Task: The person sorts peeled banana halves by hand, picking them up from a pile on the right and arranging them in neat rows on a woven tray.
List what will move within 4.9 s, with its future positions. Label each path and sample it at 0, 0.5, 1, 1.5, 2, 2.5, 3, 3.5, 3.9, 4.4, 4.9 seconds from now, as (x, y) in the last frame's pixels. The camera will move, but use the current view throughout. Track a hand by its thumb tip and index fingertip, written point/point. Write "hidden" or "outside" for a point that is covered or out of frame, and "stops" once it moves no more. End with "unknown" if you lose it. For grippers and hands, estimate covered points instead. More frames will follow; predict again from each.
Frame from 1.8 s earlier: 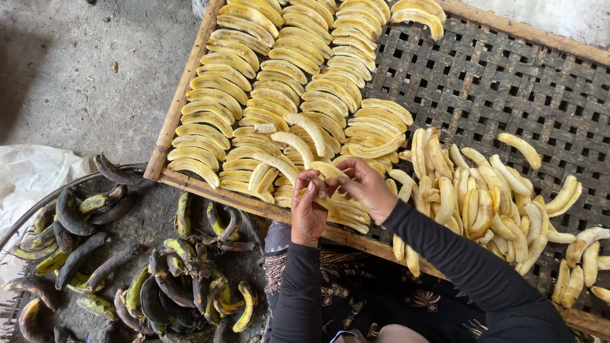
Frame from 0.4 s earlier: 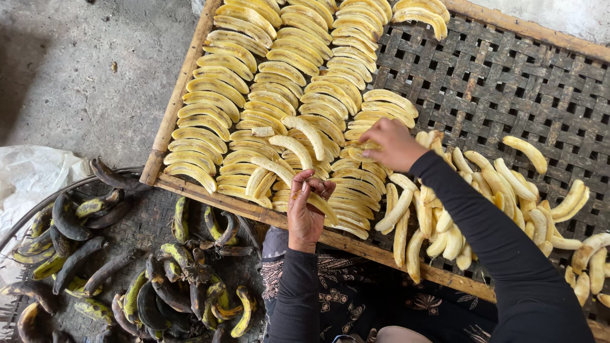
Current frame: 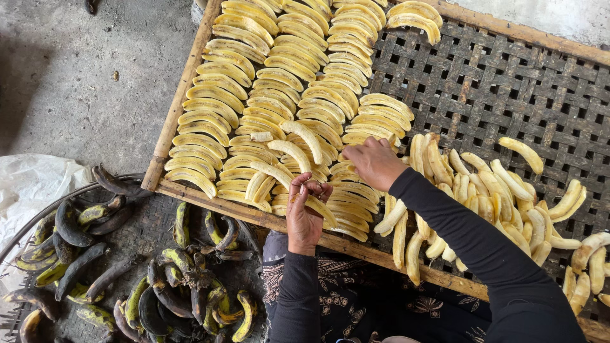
peeled banana half: (320, 208) (319, 205) (319, 206) (335, 197) (350, 180) (388, 77) (382, 79) (387, 79) stops
yellow banana slice: (358, 154) (367, 94) (387, 88) (381, 90) (381, 90) (381, 90) (381, 90) (381, 90) hidden hidden hidden
curved peeled banana: (306, 136) (306, 136) (306, 136) (306, 136) (306, 136) (306, 136) (306, 136) (292, 137) (356, 108) (399, 47) (391, 69)
left hand: (304, 187)/(307, 176) (303, 185)/(306, 174) (302, 184)/(306, 173) (320, 170)/(327, 160) (357, 174)/(334, 144) (366, 168)/(359, 155) (367, 171)/(364, 165) (301, 171)/(297, 167) (301, 169)/(299, 165) (308, 165)/(306, 163) (310, 165)/(309, 162)
right hand: (356, 168)/(350, 158) (390, 89)/(394, 86) (413, 95)/(413, 89) (410, 94)/(403, 75) (351, 181)/(353, 178) (396, 76)/(395, 73) (391, 84)/(389, 79) (297, 145)/(298, 131) (345, 104)/(349, 94) (396, 59)/(403, 44) (408, 78)/(410, 70)

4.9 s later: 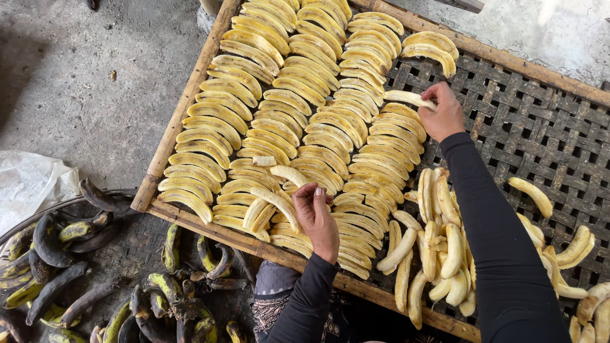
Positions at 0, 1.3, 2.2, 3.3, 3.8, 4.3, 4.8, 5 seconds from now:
curved peeled banana: (408, 97) (413, 91) (417, 86) stops
pale peeled banana: (290, 174) (290, 174) (293, 178) (404, 79) (421, 53) (414, 74) (425, 77) (425, 77)
left hand: (318, 191)/(317, 188) (319, 192)/(320, 190) (405, 267)/(405, 262) (406, 259)/(410, 239) (403, 256)/(407, 234) (405, 257)/(408, 234) (409, 271)/(413, 252) (408, 282)/(416, 266)
right hand: (424, 107)/(427, 99) (425, 99)/(428, 98) (297, 195)/(304, 168) (406, 90)/(412, 74) (422, 70)/(428, 62) (429, 84)/(431, 78) (318, 179)/(319, 160) (282, 234)/(277, 196)

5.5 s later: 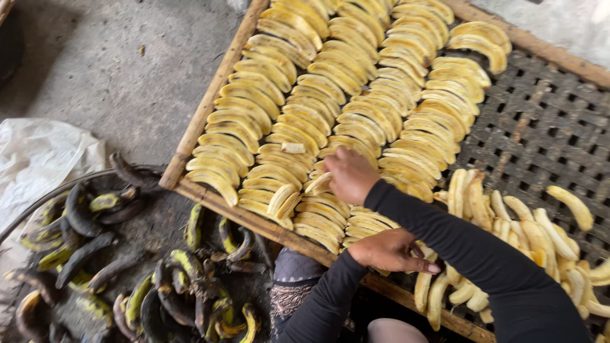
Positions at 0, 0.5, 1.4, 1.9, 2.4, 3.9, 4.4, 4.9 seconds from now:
long peeled banana: (320, 181) (363, 118) (483, 56) (467, 48) hidden hidden hidden hidden
peeled banana piece: hidden hidden hidden hidden hidden (449, 204) (468, 184) (484, 92)
left hand: (435, 272)/(440, 254) (433, 260)/(433, 234) (434, 251)/(436, 228) (427, 240)/(429, 221) (348, 197)/(340, 189) (318, 285)/(334, 284) (322, 279)/(329, 284) (321, 285)/(335, 290)
right hand: (334, 179)/(328, 168) (370, 115)/(370, 103) (488, 56)/(492, 50) (501, 58)/(496, 56) (478, 227)/(480, 216) (436, 215)/(447, 196) (456, 197)/(459, 187) (478, 100)/(487, 90)

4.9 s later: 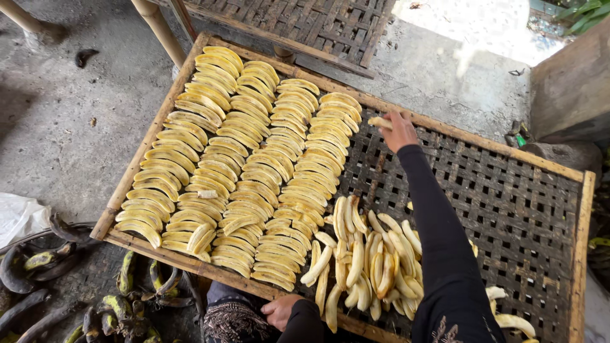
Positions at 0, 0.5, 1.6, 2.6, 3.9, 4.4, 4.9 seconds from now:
peeled banana piece: (380, 123) (376, 104) (386, 105) stops
browned peeled banana: hidden hidden hidden (352, 210) (352, 210) (352, 207) (344, 200)
left hand: (260, 304)/(276, 309) (258, 300)/(272, 307) (263, 302)/(274, 309) (267, 306)/(265, 315) stops
right hand: (381, 130)/(387, 121) (387, 108)/(390, 100) (357, 191)/(348, 180) (380, 135)/(381, 118) (382, 134)/(388, 135) (348, 205)/(350, 190) (341, 210)/(344, 194)

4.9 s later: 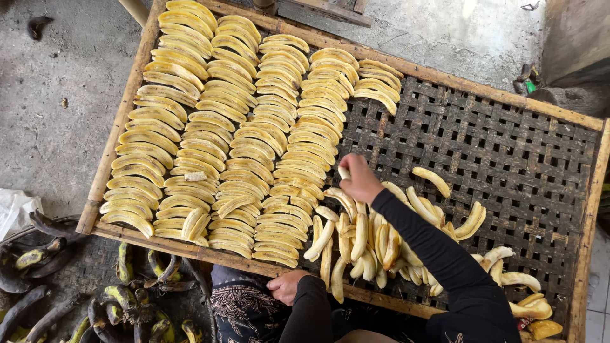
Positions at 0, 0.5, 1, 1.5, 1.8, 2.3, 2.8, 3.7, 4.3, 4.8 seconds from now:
browned peeled banana: (344, 173) (417, 92) (418, 81) (420, 76) (429, 76) (427, 86) (431, 82) stops
short peeled banana: hidden hidden hidden hidden hidden hidden (368, 208) (425, 106) (420, 98) (431, 103)
right hand: (342, 185)/(343, 167) (419, 99)/(422, 89) (426, 88)/(423, 73) (435, 81)/(432, 67) (435, 83)/(442, 75) (434, 99)/(442, 95) (357, 236)/(352, 216) (420, 117)/(426, 98) (430, 101)/(430, 91) (436, 112)/(442, 109)

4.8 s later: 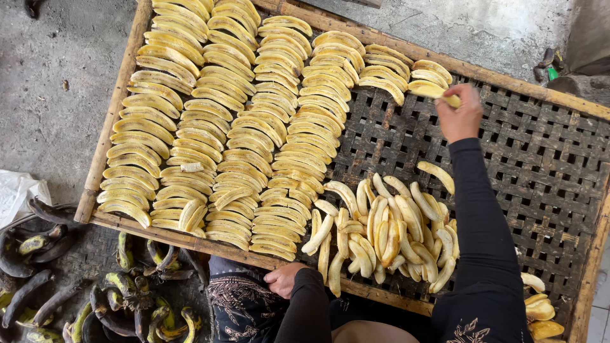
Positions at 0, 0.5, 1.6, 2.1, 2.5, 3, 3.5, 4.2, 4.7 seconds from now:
small peeled banana: hidden hidden (405, 228) (401, 229) (407, 215) (468, 111) (472, 71) (466, 89) (472, 86)
right hand: (441, 102)/(447, 99) (418, 119)/(426, 112) (399, 243)/(412, 223) (396, 242)/(412, 220) (404, 229)/(414, 209) (477, 117)/(472, 106) (484, 70)/(485, 63) (469, 98)/(479, 95) (487, 94)/(497, 90)

